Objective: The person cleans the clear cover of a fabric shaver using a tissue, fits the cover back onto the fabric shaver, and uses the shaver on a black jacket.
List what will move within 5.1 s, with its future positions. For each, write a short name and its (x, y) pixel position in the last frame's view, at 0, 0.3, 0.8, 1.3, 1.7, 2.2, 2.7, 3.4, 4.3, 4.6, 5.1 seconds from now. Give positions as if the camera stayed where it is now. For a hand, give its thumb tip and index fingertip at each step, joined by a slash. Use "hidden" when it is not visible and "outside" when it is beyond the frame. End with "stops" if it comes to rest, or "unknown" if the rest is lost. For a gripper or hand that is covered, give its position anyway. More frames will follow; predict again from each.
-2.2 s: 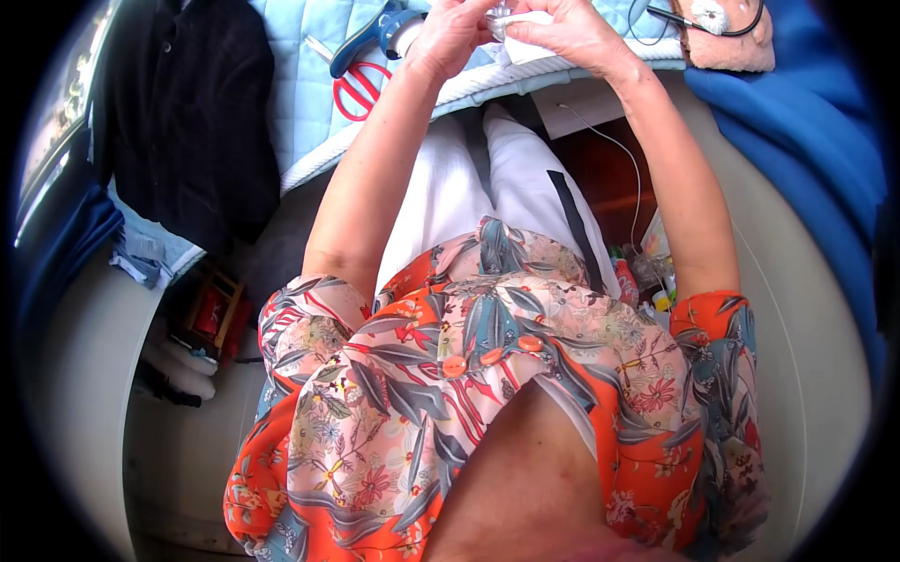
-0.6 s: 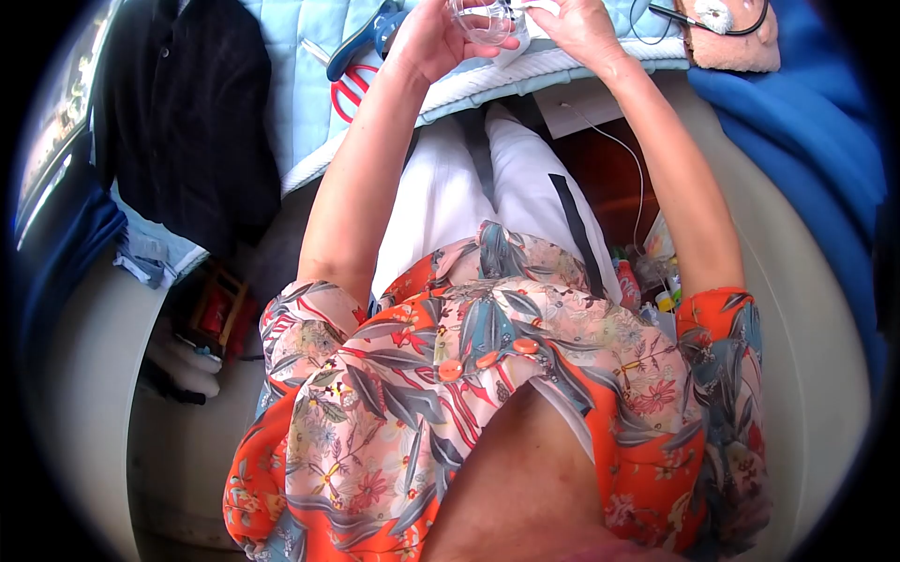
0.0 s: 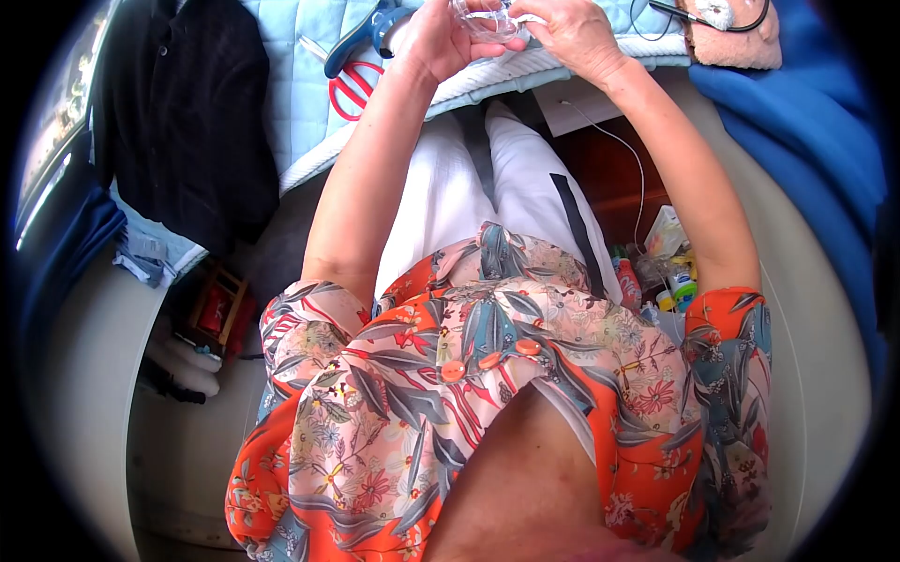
clear plastic shaver cover: (485, 15) (483, 17) (485, 21) (482, 24) (489, 27) (494, 30) (506, 35) (507, 35) (513, 42) stops
white tissue: (517, 21) (533, 15) (537, 15) (540, 14) (544, 13) (553, 25) (549, 27) (559, 31) (554, 39) (547, 37) (553, 30)
left hand: outside/(495, 8) outside/(497, 9) outside/(506, 11) outside/(506, 11) outside/(509, 12) outside/(501, 7) outside/(511, 10) outside/(508, 9) outside/(518, 13) (504, 0)/(515, 19) outside/(521, 26)
right hand: (528, 23)/(517, 11) (542, 16)/(533, 5) (542, 13)/outside outside (548, 6)/outside (535, 8)/outside (531, 1)/outside (533, 11)/outside (537, 21)/(522, 4) (537, 26)/(519, 22) (545, 6)/outside

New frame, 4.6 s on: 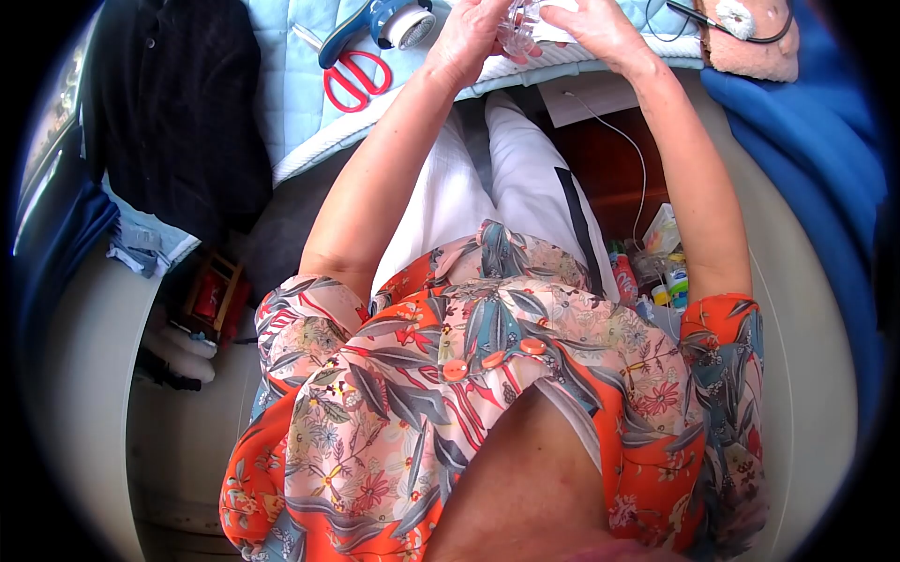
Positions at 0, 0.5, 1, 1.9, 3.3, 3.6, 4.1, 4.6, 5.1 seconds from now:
clear plastic shaver cover: (520, 25) (519, 28) (519, 28) (512, 28) (504, 3) (517, 2) outside (568, 5) (567, 22)
white tissue: (553, 22) (559, 15) (565, 22) (602, 9) (606, 8) outside outside stops
left hand: outside/(519, 3) outside/(525, 11) outside/(526, 11) outside/(537, 11) outside outside outside (556, 7)/(552, 20) (389, 4)/outside
right hand: (544, 12)/(524, 6) outside (548, 4)/outside outside outside (531, 36)/outside (548, 0)/outside (531, 42)/outside (535, 53)/outside

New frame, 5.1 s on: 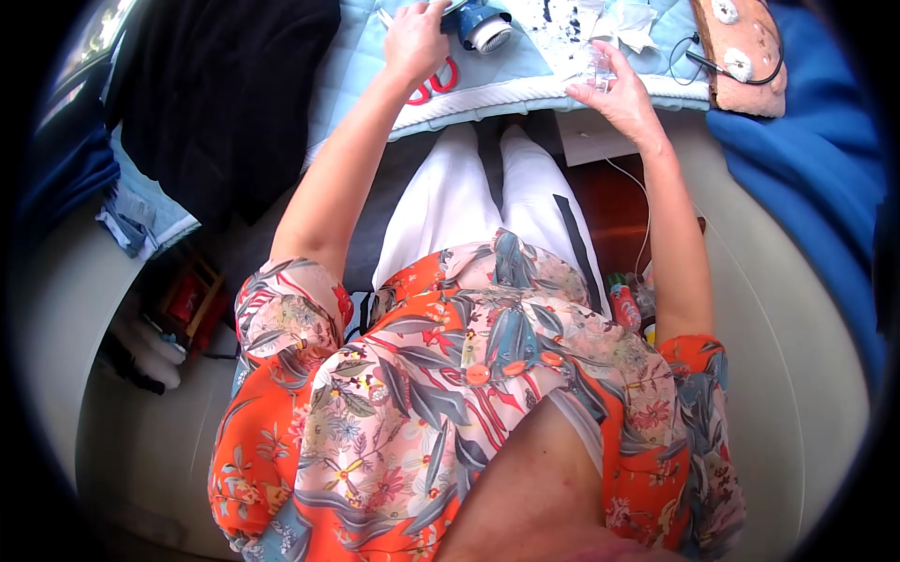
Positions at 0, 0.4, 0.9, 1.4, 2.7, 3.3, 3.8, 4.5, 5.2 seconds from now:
clear plastic shaver cover: (598, 66) (621, 72) (672, 53) (642, 67) (644, 74) (643, 65) (647, 68) (649, 68) (655, 66)
blue fabric shaver: (465, 22) (496, 15) (592, 57) (597, 86) (601, 88) (603, 89) (602, 86) (595, 81) (592, 78)
left hand: (443, 23)/outside (499, 25)/(489, 33) (577, 66)/(566, 70) (587, 95)/(570, 92) (594, 102)/(584, 102) (596, 100)/(584, 99) (597, 97)/(582, 99) (594, 95)/(579, 97) (597, 94)/(581, 91)
right hand: (568, 89)/(592, 44) (596, 90)/(617, 53) (645, 91)/(665, 5) (617, 104)/(639, 11) (650, 115)/(618, 19) (642, 106)/(646, 13) (642, 98)/(638, 12) (625, 105)/(649, 1) (649, 99)/(648, 12)

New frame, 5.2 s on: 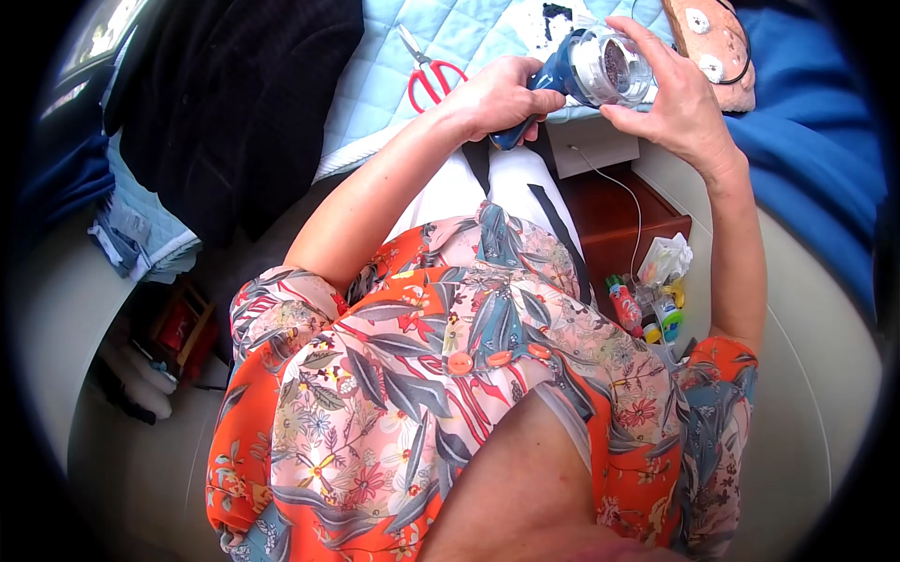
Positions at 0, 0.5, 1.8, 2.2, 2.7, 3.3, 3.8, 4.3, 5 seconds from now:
clear plastic shaver cover: (619, 69) (610, 67) (628, 63) (617, 46) (632, 69) (625, 69) (605, 34) (577, 13) (563, 20)
blue fabric shaver: (555, 80) (557, 81) (568, 64) (580, 70) (614, 100) (611, 99) (623, 82) (623, 82) (622, 65)
left hand: (569, 102)/(555, 101) (567, 102)/(556, 105) (564, 88)/(551, 64) (591, 88)/(581, 92) (619, 134)/(604, 128) (624, 120)/(668, 35) (614, 102)/outside (609, 36)/outside outside
right hand: (616, 101)/(609, 19) (614, 99)/(594, 18) (594, 95)/(618, 24) (663, 98)/(681, 20) (622, 118)/(603, 82) (608, 115)/(584, 115) (627, 95)/(603, 113) (622, 104)/(604, 109) (617, 84)/(605, 97)

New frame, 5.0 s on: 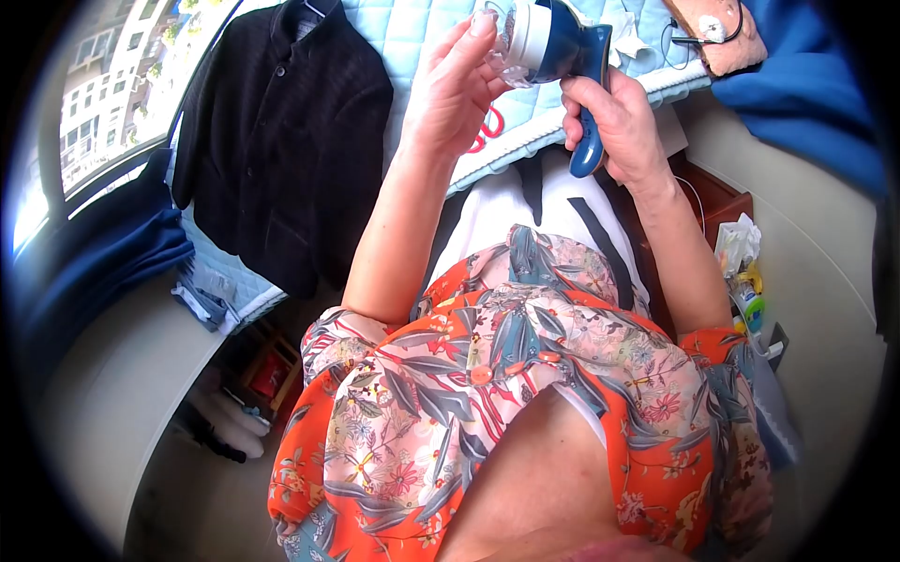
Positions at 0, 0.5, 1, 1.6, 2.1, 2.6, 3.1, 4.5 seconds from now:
clear plastic shaver cover: (502, 42) (493, 40) (493, 37) (486, 32) (493, 37) (486, 45) (494, 49) (509, 75)
blue fabric shaver: (568, 59) (571, 57) (568, 61) (572, 64) (571, 66) (574, 66) (573, 68) (595, 95)
left hand: (470, 26)/(503, 18) (467, 39)/(496, 9) (512, 78)/outside (512, 95)/outside (510, 97)/outside (517, 112)/outside (513, 122)/(461, 4) (524, 159)/(506, 18)
right hand: (568, 79)/(568, 94) (570, 79)/(571, 96) (565, 85)/(564, 101) (573, 84)/(565, 103) (573, 91)/(567, 108) (573, 93)/(565, 101) (575, 101)/(567, 102) (592, 137)/(605, 102)

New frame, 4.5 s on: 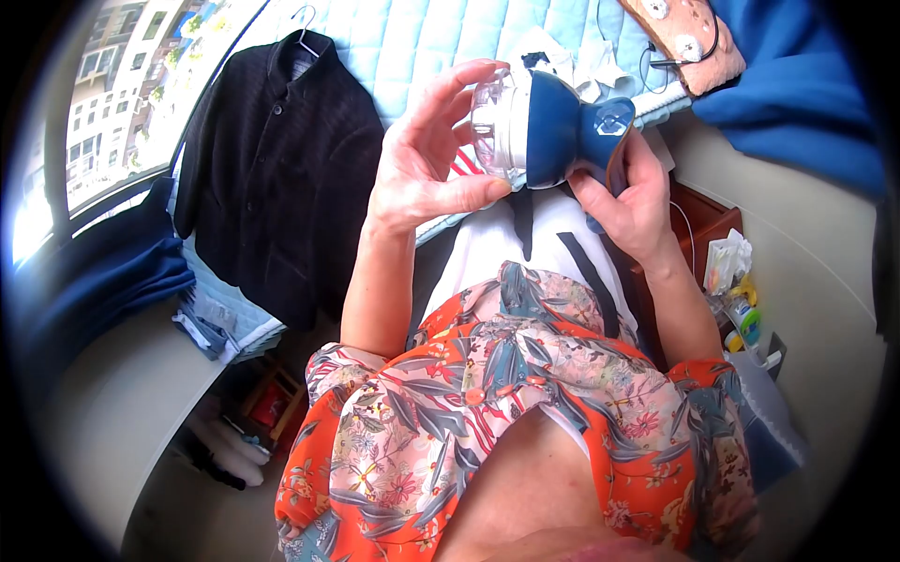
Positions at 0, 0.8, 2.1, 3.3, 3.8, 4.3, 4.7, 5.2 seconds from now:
clear plastic shaver cover: (492, 124) (514, 140) (522, 150) (529, 139) (527, 134) (525, 136) (533, 143) (524, 154)
blue fabric shaver: (574, 133) (588, 142) (591, 147) (581, 148) (575, 145) (577, 144) (580, 149) (577, 156)
left hand: (508, 200)/(489, 69) (523, 210)/(522, 87) (548, 202)/(533, 93) (554, 191)/(534, 96) (552, 179)/(523, 92) (545, 182)/(519, 93) (556, 201)/(532, 93) (547, 217)/(523, 100)
right hand: (572, 174)/(584, 139) (582, 179)/(589, 144) (586, 183)/(587, 156) (577, 179)/(568, 177) (568, 171)/(563, 173) (571, 172)/(565, 170) (571, 178)/(561, 176) (567, 190)/(564, 178)

